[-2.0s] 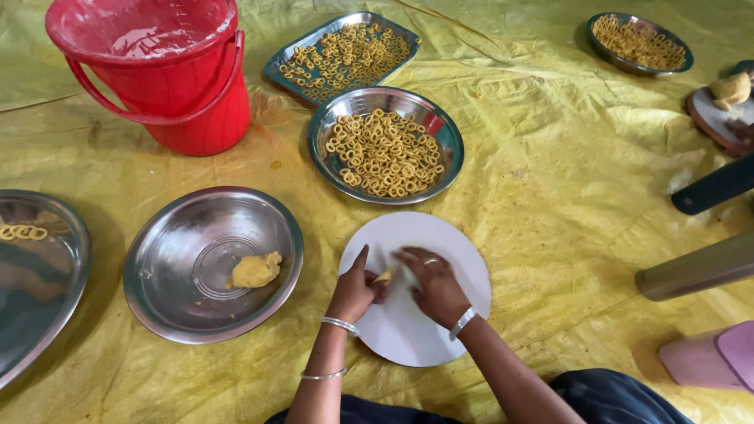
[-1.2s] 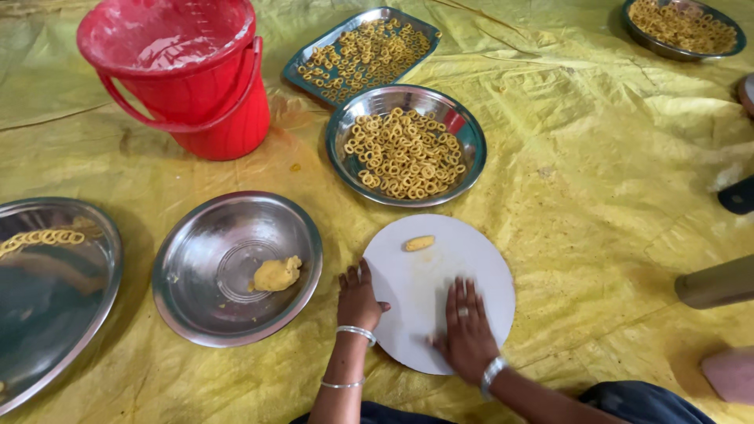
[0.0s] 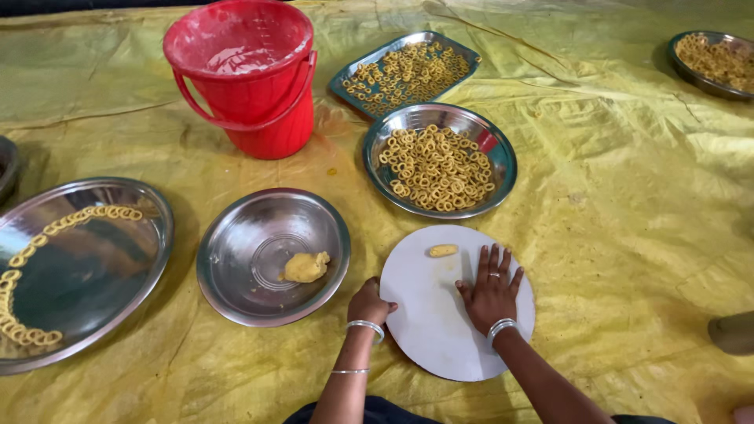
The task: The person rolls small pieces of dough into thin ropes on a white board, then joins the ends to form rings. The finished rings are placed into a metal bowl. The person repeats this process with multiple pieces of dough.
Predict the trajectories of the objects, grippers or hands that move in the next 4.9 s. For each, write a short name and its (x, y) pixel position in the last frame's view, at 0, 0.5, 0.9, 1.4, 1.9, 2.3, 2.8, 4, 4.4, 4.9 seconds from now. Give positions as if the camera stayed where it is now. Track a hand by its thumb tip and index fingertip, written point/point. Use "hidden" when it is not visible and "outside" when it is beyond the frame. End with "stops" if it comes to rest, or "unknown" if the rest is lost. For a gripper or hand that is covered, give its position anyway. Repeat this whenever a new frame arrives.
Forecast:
dough rope: hidden hidden hidden (472, 278) (472, 318) (479, 341) (473, 281) (480, 336) (489, 320) (465, 281)
right hand: (460, 278)/(488, 246) (461, 279)/(482, 251) (458, 301)/(475, 270) (467, 256)/(497, 226) (449, 317)/(471, 280) (431, 380)/(446, 326) (459, 275)/(490, 242) (415, 349)/(439, 296) (428, 307)/(458, 264) (444, 280)/(469, 240)

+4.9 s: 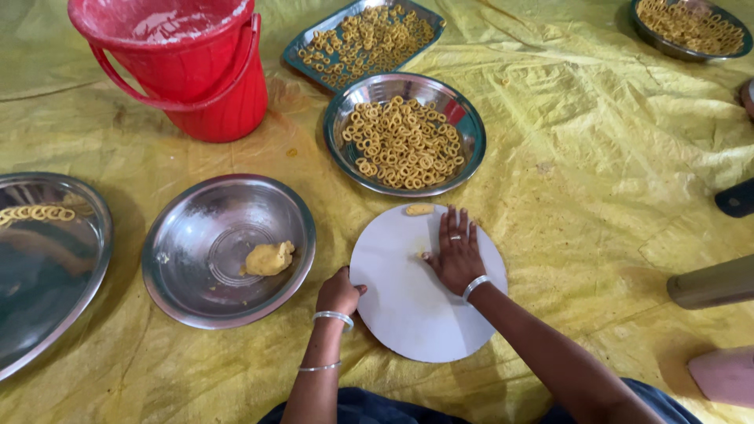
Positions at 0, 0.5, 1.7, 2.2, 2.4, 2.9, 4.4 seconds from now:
dough rope: (438, 258) (431, 276) (437, 294) (434, 298) (435, 257) (424, 280) (446, 242)
left hand: (366, 286)/(354, 272) (365, 284)/(354, 276) (360, 267)/(341, 253) (356, 277)/(347, 257) (356, 277)/(347, 256) (360, 280)/(350, 259) (363, 295)/(361, 298)
right hand: (416, 259)/(441, 216) (414, 289)/(429, 243) (404, 319)/(409, 267) (398, 336)/(407, 282) (418, 272)/(435, 228) (401, 322)/(413, 267) (445, 247)/(472, 207)

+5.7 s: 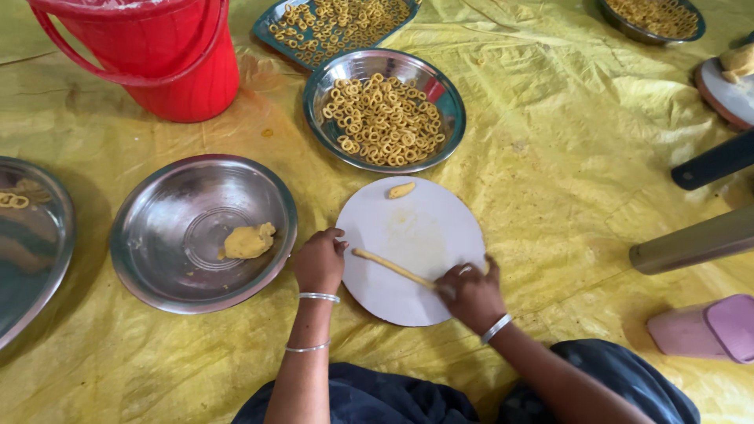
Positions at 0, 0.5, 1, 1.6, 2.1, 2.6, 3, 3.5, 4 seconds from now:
dough rope: (401, 271) (433, 260) (424, 264) (429, 249) (428, 266) (425, 271) (432, 261) (432, 256) (426, 245)
left hand: (344, 241)/(339, 233) (340, 238)/(339, 232) (340, 235)/(341, 225) (339, 230)/(320, 213) stops
right hand: (438, 292)/(440, 285) (371, 297)/(390, 246) (356, 310)/(380, 257) (360, 263)/(385, 219) (358, 299)/(383, 250) (364, 322)/(378, 267) (364, 284)/(378, 229) (367, 273)/(373, 224) (370, 264)/(375, 212)

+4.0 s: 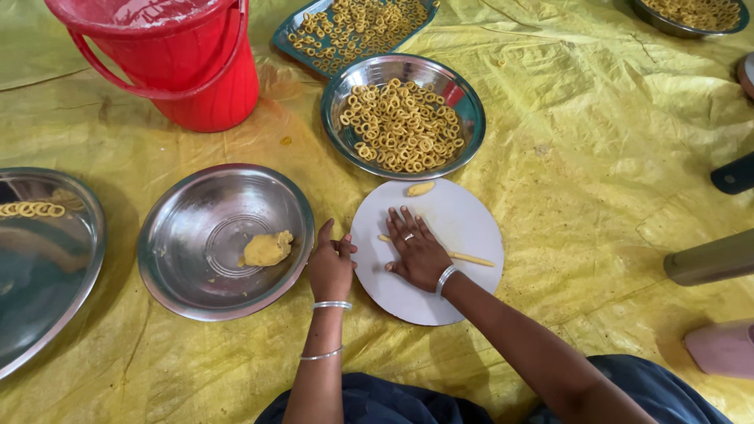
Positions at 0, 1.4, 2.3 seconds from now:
dough rope: (438, 252) (427, 283) (421, 273)
left hand: (351, 237)/(333, 220) (352, 236)/(335, 221) (345, 256)/(344, 251)
right hand: (381, 270)/(387, 218) (402, 321)/(407, 262) (448, 298)/(464, 243)

